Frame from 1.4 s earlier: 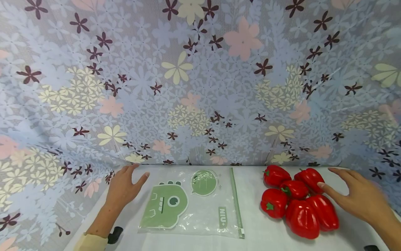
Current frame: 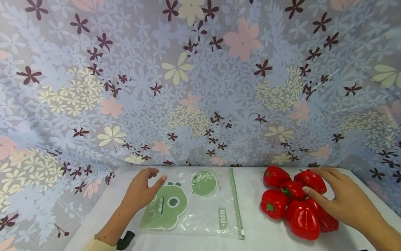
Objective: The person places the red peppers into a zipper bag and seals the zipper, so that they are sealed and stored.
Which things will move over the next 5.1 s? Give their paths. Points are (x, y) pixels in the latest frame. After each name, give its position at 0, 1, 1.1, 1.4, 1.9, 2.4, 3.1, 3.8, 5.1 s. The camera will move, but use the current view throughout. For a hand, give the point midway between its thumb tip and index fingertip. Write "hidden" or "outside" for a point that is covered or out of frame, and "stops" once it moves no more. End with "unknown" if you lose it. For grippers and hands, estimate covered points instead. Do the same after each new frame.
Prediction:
clear zipper bag with green dinosaur print: (192, 203) (192, 203) (192, 203) (192, 203) (192, 203) (192, 203) (193, 203) (191, 203) (183, 202)
red bell pepper: (303, 220) (303, 220) (303, 220) (303, 220) (303, 220) (302, 220) (300, 228) (297, 232) (275, 212)
left hand: (168, 173) (199, 183) (204, 184) (222, 186) (238, 190) (240, 189) (236, 191) (233, 191) (226, 189)
right hand: (311, 182) (302, 198) (301, 199) (302, 206) (297, 208) (297, 213) (298, 224) (294, 229) (273, 212)

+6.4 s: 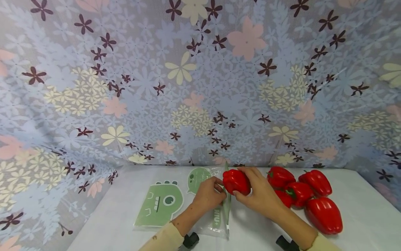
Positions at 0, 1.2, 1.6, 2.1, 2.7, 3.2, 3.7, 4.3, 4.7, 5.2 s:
red bell pepper: (237, 183) (234, 193) (232, 194) (226, 195) (221, 197) (216, 199) stops
red bell pepper: (280, 202) (280, 202) (280, 202) (280, 202) (280, 202) (280, 202) (280, 202) (280, 202) (275, 205) (268, 200)
left hand: (229, 189) (227, 184) (228, 185) (229, 184) (229, 182) stops
right hand: (241, 180) (240, 190) (238, 191) (234, 192) (230, 194) (228, 196) (240, 195) (269, 210) (275, 211) (269, 206)

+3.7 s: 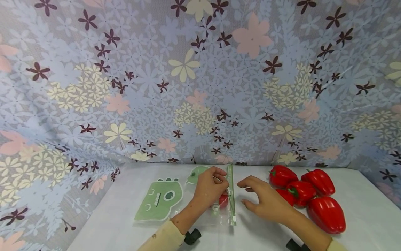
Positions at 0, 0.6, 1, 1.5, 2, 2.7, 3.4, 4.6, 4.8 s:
red bell pepper: (281, 202) (281, 202) (279, 204) (272, 199) (266, 190) (248, 193) (236, 196) (220, 204) (219, 204)
right hand: (243, 193) (272, 209) (277, 210) (271, 204) (264, 191) (256, 192) (244, 195) (233, 199) (234, 200)

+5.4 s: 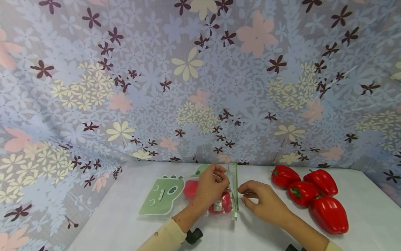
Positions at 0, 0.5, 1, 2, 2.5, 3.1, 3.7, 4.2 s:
red bell pepper: (330, 215) (330, 215) (330, 215) (330, 215) (329, 213) (327, 210) (311, 202) (301, 202)
right hand: (244, 195) (263, 181) (284, 180) (326, 206) unknown

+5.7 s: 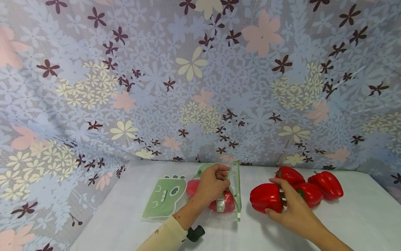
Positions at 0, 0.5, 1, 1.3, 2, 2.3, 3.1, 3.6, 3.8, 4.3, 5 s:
red bell pepper: (267, 198) (254, 199) (245, 197) (240, 198) (228, 197) (226, 198) stops
right hand: (270, 195) (257, 195) (250, 193) (248, 193) (237, 192) (240, 192) (267, 177) (290, 166) (297, 164) (314, 165) (325, 174)

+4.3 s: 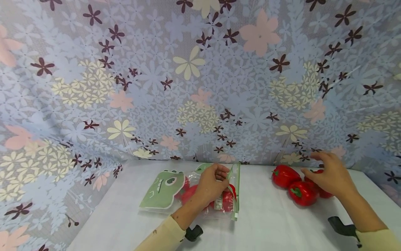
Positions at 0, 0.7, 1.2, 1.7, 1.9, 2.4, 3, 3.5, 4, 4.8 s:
red bell pepper: (322, 183) (321, 183) (321, 182) (318, 172) (314, 168) (301, 168) (291, 172) (283, 178) (272, 183) (255, 192)
right hand: (311, 164) (321, 173) (323, 173) (322, 167) (318, 164) (303, 164) (292, 168) (281, 173) (274, 179) (260, 189)

